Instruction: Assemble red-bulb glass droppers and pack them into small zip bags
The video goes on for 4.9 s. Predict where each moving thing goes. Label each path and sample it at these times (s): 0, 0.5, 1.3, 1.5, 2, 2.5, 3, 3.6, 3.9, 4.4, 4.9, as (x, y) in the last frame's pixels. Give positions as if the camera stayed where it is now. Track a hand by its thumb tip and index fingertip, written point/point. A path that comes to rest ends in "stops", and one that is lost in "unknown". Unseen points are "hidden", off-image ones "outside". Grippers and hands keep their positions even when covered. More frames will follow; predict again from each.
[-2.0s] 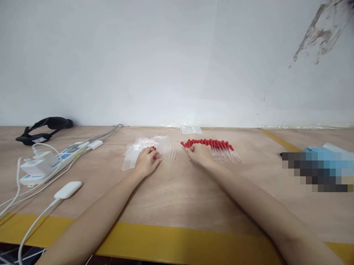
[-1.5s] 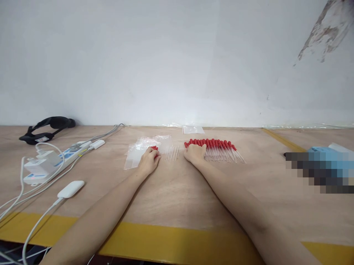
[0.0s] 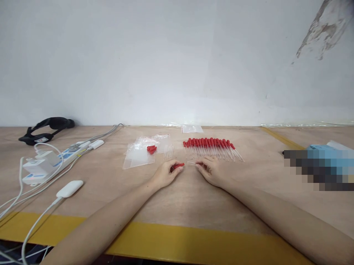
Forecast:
red rubber bulb: (179, 165) (181, 165) (183, 171) (184, 173) (181, 167) (181, 170) (181, 167) (185, 144) (185, 144) hidden hidden
clear glass dropper tube: (193, 163) (191, 165) (191, 171) (191, 173) (191, 168) (190, 170) (189, 169) (187, 150) hidden hidden hidden
left hand: (183, 167)/(183, 167) (184, 168)/(185, 167) (186, 173)/(188, 174) (188, 175)/(188, 177) (185, 169)/(186, 167) (187, 173)/(187, 171) (184, 170)/(186, 167) (152, 150)/(152, 145) (157, 152)/(158, 147) (163, 153)/(165, 150) (164, 150)/(164, 149)
right hand: (198, 165)/(195, 164) (194, 169)/(193, 168) (194, 172)/(192, 173) (195, 172)/(192, 173) (194, 167)/(192, 169) (192, 169)/(192, 174) (192, 169)/(190, 173) (187, 147)/(190, 150) (184, 148)/(188, 151) (173, 151)/(176, 152) (179, 147)/(182, 150)

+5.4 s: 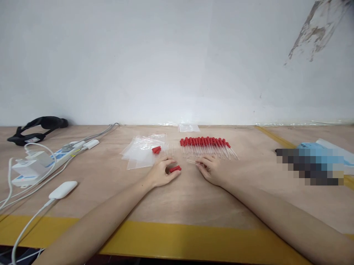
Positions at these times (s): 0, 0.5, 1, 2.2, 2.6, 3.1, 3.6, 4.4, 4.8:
red rubber bulb: (176, 169) (176, 168) (179, 163) (181, 169) (181, 170) (180, 169) (186, 139) hidden hidden
clear glass dropper tube: (194, 163) (191, 166) (191, 164) (190, 169) (189, 169) (188, 170) (192, 144) hidden hidden
red rubber bulb: hidden hidden hidden hidden hidden hidden (174, 163) (164, 161) (166, 161)
left hand: (179, 172)/(179, 166) (179, 169)/(180, 168) (181, 166)/(183, 163) (183, 170)/(185, 171) (184, 172)/(184, 172) (184, 172)/(184, 171) (176, 164)/(179, 160) (167, 162)/(166, 162) (168, 163)/(170, 162)
right hand: (199, 165)/(196, 164) (196, 167)/(194, 167) (195, 167)/(192, 165) (195, 169)/(194, 171) (193, 169)/(194, 173) (190, 169)/(192, 174) (191, 143)/(193, 149) (173, 148)/(176, 150) (178, 149)/(180, 148)

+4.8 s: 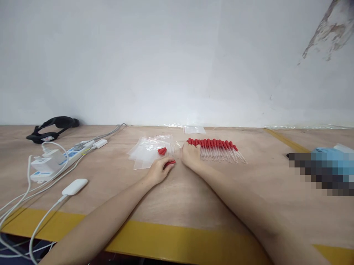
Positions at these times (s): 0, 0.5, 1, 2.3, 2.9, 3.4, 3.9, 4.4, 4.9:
red rubber bulb: (171, 162) (184, 167) (184, 166) (185, 175) (187, 143) (184, 145) stops
clear glass dropper tube: (179, 146) (195, 168) (194, 169) (193, 175) (191, 150) (188, 151) (185, 152) (183, 153) (183, 153)
red rubber bulb: hidden hidden hidden hidden hidden (167, 149) (165, 149) (163, 146) (186, 169)
clear glass dropper tube: hidden hidden hidden hidden hidden hidden hidden (189, 150) (200, 164)
left hand: (173, 164)/(175, 162) (185, 170)/(186, 168) (187, 168)/(186, 168) (189, 176)/(188, 176) (162, 152)/(164, 148) (165, 153)/(169, 150) (163, 153)/(167, 152) (162, 150)/(164, 147) (187, 170)/(184, 170)
right hand: (183, 150)/(185, 150) (202, 170)/(197, 169) (197, 173)/(196, 173) (194, 173)/(194, 178) (191, 150)/(194, 156) (182, 148)/(185, 150) (172, 151)/(174, 152) (193, 153)/(193, 154) (207, 167)/(202, 166)

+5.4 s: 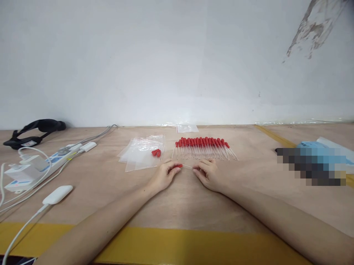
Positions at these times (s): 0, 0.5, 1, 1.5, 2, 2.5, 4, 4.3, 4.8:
red rubber bulb: (179, 166) (179, 169) (180, 171) (179, 174) (177, 169) (177, 141) hidden hidden hidden
clear glass dropper tube: (189, 168) (188, 172) (188, 170) (188, 174) (187, 171) (181, 147) hidden hidden hidden
red rubber bulb: hidden hidden hidden hidden hidden hidden (167, 157) (178, 168) (179, 169)
clear glass dropper tube: hidden hidden hidden hidden hidden hidden (193, 161) (188, 169) (186, 171)
left hand: (180, 168)/(182, 167) (181, 171)/(183, 171) (182, 172)/(183, 173) (183, 175)/(184, 176) (179, 171)/(180, 165) (156, 156)/(159, 151) (169, 160)/(170, 156) (180, 171)/(181, 170) (181, 171)/(182, 171)
right hand: (195, 170)/(193, 171) (192, 173)/(195, 177) (194, 170)/(193, 173) (193, 173)/(193, 177) (193, 172)/(192, 176) (179, 148)/(182, 152) (197, 162)/(194, 163) (193, 171)/(192, 172) (191, 173)/(191, 176)

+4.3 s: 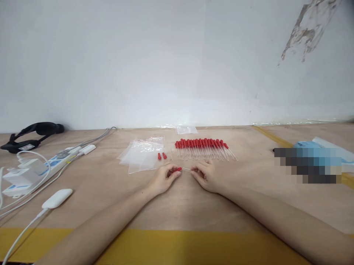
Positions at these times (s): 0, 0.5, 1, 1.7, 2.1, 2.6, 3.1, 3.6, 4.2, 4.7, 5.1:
red rubber bulb: (179, 169) (179, 170) (178, 172) (179, 174) (187, 157) (180, 141) hidden hidden hidden hidden hidden
clear glass dropper tube: (188, 170) (187, 172) (187, 173) (187, 174) (195, 161) (183, 147) hidden hidden hidden hidden hidden
red rubber bulb: (165, 156) (165, 156) (165, 156) (165, 156) (165, 156) (163, 157) (160, 158) (162, 157) (163, 154) (176, 168) (179, 166)
left hand: (180, 172)/(181, 171) (181, 172)/(182, 172) (182, 175)/(184, 176) (183, 176)/(184, 175) (168, 162)/(168, 154) (163, 160)/(166, 155) (164, 159)/(164, 159) (161, 158)/(162, 158) (161, 156)/(165, 155) (178, 168)/(180, 169) (180, 169)/(180, 169)
right hand: (193, 172)/(192, 173) (191, 174)/(191, 177) (191, 173)/(190, 175) (188, 172)/(189, 179) (196, 162)/(196, 166) (181, 146)/(184, 151) (173, 149)/(177, 152) (175, 152)/(177, 152) (199, 166)/(194, 164) (195, 170)/(194, 171) (193, 170)/(192, 171)

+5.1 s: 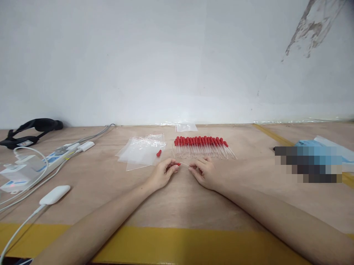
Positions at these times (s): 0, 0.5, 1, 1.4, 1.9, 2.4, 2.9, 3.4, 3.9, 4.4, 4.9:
red rubber bulb: (178, 164) (176, 167) (176, 172) (177, 175) (183, 153) (170, 144) stops
clear glass dropper tube: (186, 166) (185, 169) (186, 171) (185, 174) (192, 160) (171, 151) stops
red rubber bulb: (159, 153) (159, 153) (159, 153) (159, 153) (159, 153) (158, 151) (160, 152) (164, 154) (173, 163) (174, 161) (173, 166)
clear glass dropper tube: hidden hidden hidden hidden hidden hidden hidden (177, 149) (189, 161) (184, 163) (183, 168)
left hand: (179, 167)/(179, 167) (179, 169)/(179, 170) (181, 174)/(181, 174) (182, 176)/(182, 176) (164, 157)/(165, 154) (161, 157)/(163, 155) (161, 157)/(164, 155) (162, 159)/(166, 158) (174, 165)/(179, 163) (177, 165)/(179, 163) (175, 166)/(177, 166)
right hand: (191, 168)/(191, 169) (190, 172)/(189, 173) (193, 170)/(189, 172) (189, 172)/(192, 176) (193, 161)/(191, 163) (171, 148)/(174, 152) (173, 148)/(175, 150) (180, 151)/(182, 153) (197, 162)/(190, 161) (190, 168)/(185, 165) (188, 171)/(184, 170)

